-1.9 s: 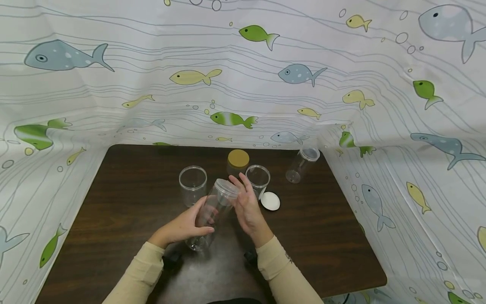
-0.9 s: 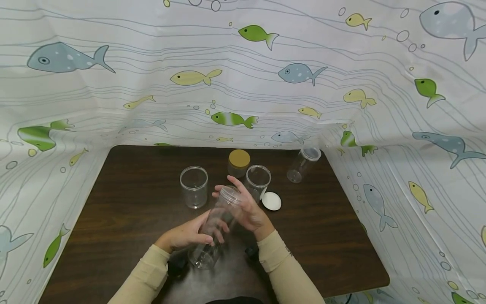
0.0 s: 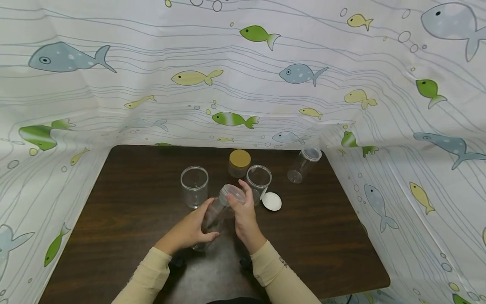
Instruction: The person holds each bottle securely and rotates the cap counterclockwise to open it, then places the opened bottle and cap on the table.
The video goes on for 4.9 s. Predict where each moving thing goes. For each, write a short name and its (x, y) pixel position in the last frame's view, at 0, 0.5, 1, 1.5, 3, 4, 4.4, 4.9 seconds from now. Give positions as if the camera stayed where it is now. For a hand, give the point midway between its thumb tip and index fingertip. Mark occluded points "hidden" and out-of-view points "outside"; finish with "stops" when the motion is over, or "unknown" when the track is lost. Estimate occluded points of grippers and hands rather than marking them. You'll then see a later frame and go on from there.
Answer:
tall clear plastic jar: (216, 220) (214, 229) (210, 228) (210, 225) (207, 224) (172, 197) (139, 185) (118, 182)
left hand: (213, 217) (213, 225) (210, 223) (209, 221) (203, 220) (170, 200) (137, 187) (115, 181)

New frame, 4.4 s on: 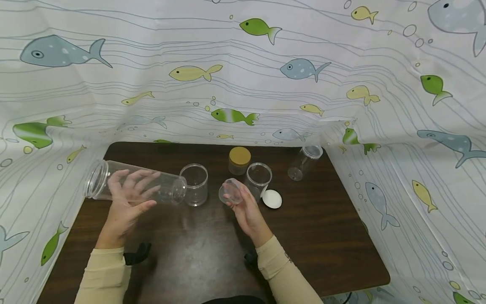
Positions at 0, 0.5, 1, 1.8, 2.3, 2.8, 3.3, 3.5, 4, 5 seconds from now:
tall clear plastic jar: (137, 184) (116, 180) (131, 179) (158, 182) stops
left hand: (135, 186) (113, 180) (129, 178) (153, 184) (152, 187) (153, 193) (166, 203) (172, 203) (182, 198) (199, 184)

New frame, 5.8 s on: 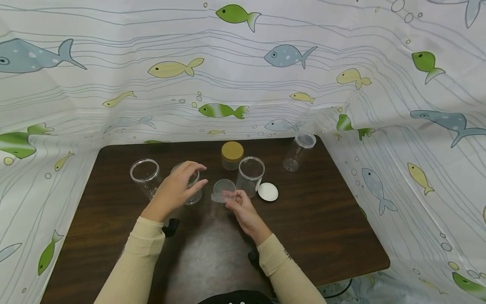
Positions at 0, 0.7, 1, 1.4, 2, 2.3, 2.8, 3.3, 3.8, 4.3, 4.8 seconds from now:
clear plastic screw lid: (223, 197) (225, 200) (226, 201) (230, 202) (235, 203) (237, 203) (240, 203) (241, 208) (240, 210) stops
wide clear jar with gold lid: (232, 160) (232, 160) (232, 160) (232, 160) (232, 160) (233, 159) (232, 159) (231, 159) (227, 147) (221, 133) (217, 131)
gold screw lid: (232, 150) (232, 150) (232, 150) (232, 150) (232, 150) (233, 150) (232, 150) (232, 149) (226, 135) (220, 119) (217, 119)
left hand: (201, 176) (211, 165) (217, 162) (222, 159) (227, 152) (227, 150) (226, 152) (226, 150) (222, 134) (214, 116) (214, 119)
right hand: (225, 200) (224, 208) (225, 209) (227, 210) (231, 211) (234, 210) (236, 210) (236, 215) (235, 221) stops

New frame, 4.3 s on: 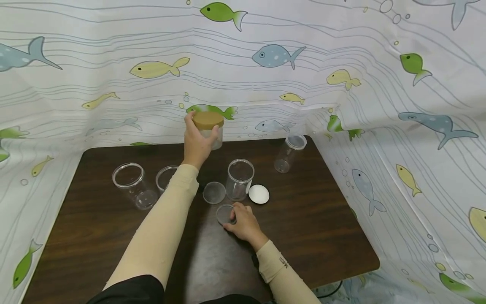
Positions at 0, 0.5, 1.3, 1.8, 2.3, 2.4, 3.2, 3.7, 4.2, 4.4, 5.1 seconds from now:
clear plastic screw lid: (226, 215) (225, 215) (223, 213) (220, 214) (210, 220) stops
wide clear jar with gold lid: (209, 134) (204, 133) (179, 149) (173, 174) (185, 209) (189, 215) (192, 221) (190, 224) stops
gold screw lid: (208, 120) (204, 120) (177, 136) (173, 165) (186, 199) (190, 208) (192, 213) (190, 217) stops
left hand: (201, 117) (201, 120) (176, 138) (169, 168) (182, 205) (187, 210) (186, 223) (187, 227) (185, 225) (185, 225) (189, 227)
right hand: (223, 225) (222, 225) (221, 224) (222, 220) (197, 203) (192, 206) (184, 213) (182, 219) (185, 215) stops

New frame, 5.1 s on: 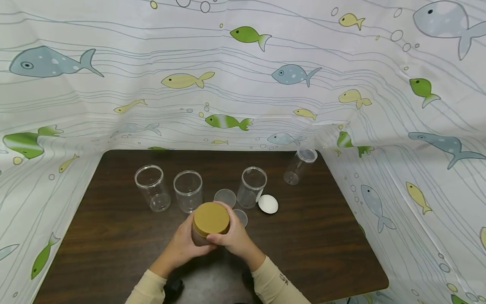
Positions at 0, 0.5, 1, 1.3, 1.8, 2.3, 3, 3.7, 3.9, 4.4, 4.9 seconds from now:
wide clear jar with gold lid: (209, 226) (213, 223) (211, 225) (212, 223) (213, 220) (209, 225) (212, 222) (211, 218) (210, 220) (210, 224) (212, 217)
gold screw lid: (211, 218) (217, 212) (214, 215) (216, 212) (217, 209) (213, 215) (215, 211) (216, 208) (215, 209) (216, 213) (221, 205)
left hand: (206, 229) (207, 225) (205, 228) (204, 225) (205, 222) (204, 226) (204, 223) (203, 219) (203, 220) (202, 226) (203, 219)
right hand: (206, 218) (210, 212) (209, 216) (210, 212) (211, 209) (207, 215) (209, 211) (210, 208) (210, 209) (212, 213) (214, 204)

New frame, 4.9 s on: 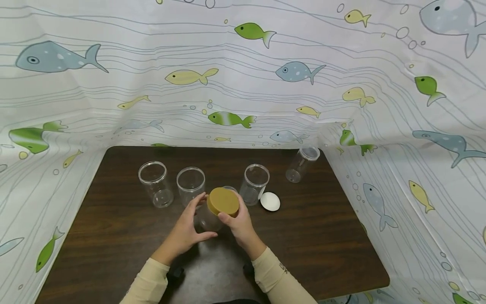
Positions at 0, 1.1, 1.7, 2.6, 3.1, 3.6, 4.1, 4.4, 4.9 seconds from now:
wide clear jar with gold lid: (215, 214) (212, 218) (211, 216) (214, 222) (216, 232) (210, 219) (211, 217) (212, 221) (215, 229)
gold screw lid: (224, 202) (216, 210) (214, 207) (217, 214) (220, 222) (211, 209) (214, 209) (215, 213) (219, 220)
left hand: (206, 216) (208, 219) (206, 216) (210, 222) (212, 230) (205, 218) (204, 218) (207, 223) (210, 229)
right hand: (217, 201) (211, 210) (220, 206) (211, 213) (215, 220) (215, 209) (209, 210) (209, 213) (214, 218)

